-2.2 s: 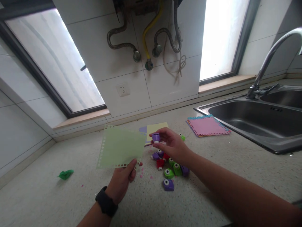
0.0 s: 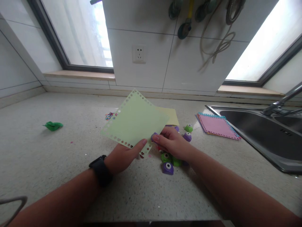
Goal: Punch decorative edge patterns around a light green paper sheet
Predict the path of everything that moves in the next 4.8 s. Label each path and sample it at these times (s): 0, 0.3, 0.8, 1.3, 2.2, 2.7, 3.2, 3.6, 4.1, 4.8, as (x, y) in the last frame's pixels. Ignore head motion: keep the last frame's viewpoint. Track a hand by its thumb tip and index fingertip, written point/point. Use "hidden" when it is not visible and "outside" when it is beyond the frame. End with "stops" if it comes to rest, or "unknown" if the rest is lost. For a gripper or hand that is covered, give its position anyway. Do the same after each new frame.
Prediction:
light green paper sheet: (136, 122) (134, 120) (135, 120) (134, 119) (133, 120) (133, 121) (130, 118) (137, 116) stops
purple craft punch: (155, 137) (154, 138) (154, 137) (154, 137) (154, 138) (161, 132) (156, 145) (149, 158) stops
left hand: (146, 141)/(146, 146) (147, 144)/(145, 144) (147, 144)/(144, 147) (147, 142)/(146, 148) (147, 142)/(148, 146) (145, 141)/(145, 145) (141, 134)/(143, 132) (142, 134)/(143, 135) stops
right hand: (152, 136)/(150, 141) (150, 137)/(150, 142) (150, 136)/(147, 140) (150, 137)/(150, 142) (150, 137)/(150, 141) (158, 128)/(163, 139) (154, 151)/(152, 142) (147, 164)/(145, 161) (181, 123)/(180, 125) (180, 144)/(183, 144)

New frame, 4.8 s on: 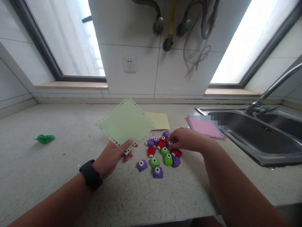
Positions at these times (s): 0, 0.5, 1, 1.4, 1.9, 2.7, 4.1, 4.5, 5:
light green paper sheet: (126, 124) (125, 123) (120, 124) (118, 125) (119, 126) (121, 125) (129, 129) stops
purple craft punch: (170, 143) (168, 128) (164, 123) (161, 131) (160, 133) (156, 132) (145, 141) stops
left hand: (133, 140)/(134, 144) (134, 141)/(135, 142) (132, 140)/(133, 142) (132, 140)/(133, 142) (131, 140)/(133, 142) (134, 141)/(136, 146) (137, 148)/(133, 138) (137, 149)/(134, 142) (137, 147)/(138, 145)
right hand: (170, 147)/(172, 146) (166, 132)/(170, 127) (161, 132)/(164, 120) (155, 140)/(160, 128) (155, 142)/(159, 130) (151, 136)/(151, 130) (142, 141)/(149, 150) (141, 143)/(146, 150) (140, 143)/(146, 150)

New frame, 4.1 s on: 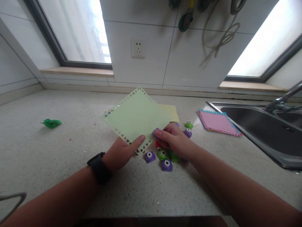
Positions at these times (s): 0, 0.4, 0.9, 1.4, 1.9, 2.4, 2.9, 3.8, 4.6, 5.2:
light green paper sheet: (138, 118) (136, 118) (135, 116) (135, 116) (135, 116) (135, 116) (134, 114) (133, 112) (132, 113) (130, 113)
purple craft punch: (156, 132) (155, 134) (155, 133) (155, 133) (154, 135) (164, 125) (161, 134) (160, 140) stops
green craft punch: (163, 154) (163, 154) (163, 154) (163, 154) (163, 154) (163, 154) (163, 154) (163, 154) (161, 156) (170, 121)
left hand: (147, 139)/(142, 128) (146, 140)/(143, 133) (146, 137)/(147, 136) (146, 136)/(148, 136) (146, 137)/(148, 137) (143, 133)/(146, 136) (140, 129)/(145, 135) (140, 129)/(143, 131) (140, 129)/(143, 130) (141, 130)/(139, 128)
right hand: (153, 132)/(160, 142) (151, 134)/(155, 141) (151, 134)/(156, 142) (150, 133)/(154, 141) (150, 135)/(154, 141) (161, 125)/(163, 131) (161, 134)/(162, 132) (167, 130)/(164, 128) (165, 161)/(162, 157) (177, 117)/(176, 118)

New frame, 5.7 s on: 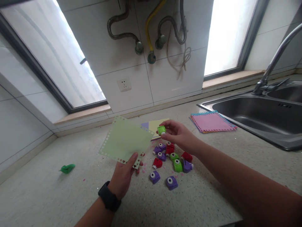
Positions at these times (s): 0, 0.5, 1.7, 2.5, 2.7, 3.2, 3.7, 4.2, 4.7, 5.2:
light green paper sheet: (125, 140) (123, 143) (123, 143) (123, 143) (123, 143) (125, 142) (124, 142) (123, 141) (130, 142) (131, 143)
green craft punch: (161, 131) (159, 136) (158, 141) (157, 143) (157, 143) (157, 142) (155, 142) (154, 144) (154, 143) (153, 147)
left hand: (137, 154)/(138, 152) (136, 153)/(137, 152) (137, 153)/(137, 152) (137, 153)/(136, 151) (137, 153)/(136, 152) (138, 155)/(139, 155) (138, 155)/(139, 155) (138, 155)/(140, 159) (140, 156)/(143, 158) (141, 158)/(144, 160)
right hand: (161, 137)/(162, 127) (158, 146)/(159, 133) (157, 151)/(158, 138) (156, 152)/(157, 140) (156, 152)/(157, 140) (155, 151)/(156, 139) (154, 146)/(153, 142) (152, 153)/(154, 145) (153, 144)/(156, 148) (149, 148)/(157, 155)

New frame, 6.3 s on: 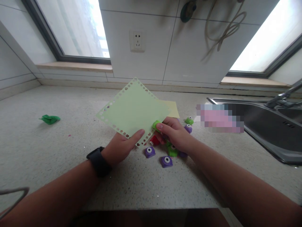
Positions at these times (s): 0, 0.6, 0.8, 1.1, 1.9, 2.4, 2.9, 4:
light green paper sheet: (134, 110) (134, 111) (133, 111) (133, 111) (131, 108) (130, 106) (129, 106) (125, 107)
green craft punch: (156, 125) (156, 125) (156, 126) (156, 126) (168, 115) (160, 143) stops
left hand: (146, 133)/(144, 133) (146, 133)/(144, 133) (145, 132)/(145, 133) (146, 131)/(146, 133) (141, 127)/(143, 134) (139, 123)/(141, 129) (138, 123)/(141, 129) (140, 126)/(140, 131)
right hand: (155, 125)/(159, 133) (154, 124)/(159, 134) (154, 124)/(158, 134) (154, 125)/(157, 134) (168, 113)/(167, 121) (162, 150)/(157, 140) (159, 149)/(160, 145) (188, 147)/(187, 140)

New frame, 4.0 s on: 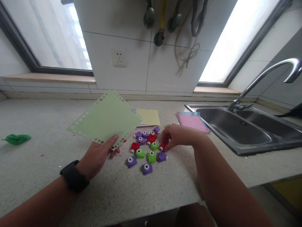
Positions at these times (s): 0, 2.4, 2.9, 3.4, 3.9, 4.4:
light green paper sheet: (105, 120) (102, 125) (103, 125) (106, 125) (113, 123) (112, 124)
red craft punch: (163, 146) (157, 118) (150, 125) (146, 127) (142, 128) (138, 131)
left hand: (120, 136)/(121, 141) (118, 135)/(120, 146) (117, 135)/(124, 143) (120, 137)/(120, 154) (124, 139)/(127, 150) (125, 140)/(127, 146)
right hand: (166, 152)/(165, 145) (154, 129)/(154, 114) (148, 136)/(147, 121) (144, 133)/(143, 129) (141, 128)/(142, 133) (136, 130)/(138, 137)

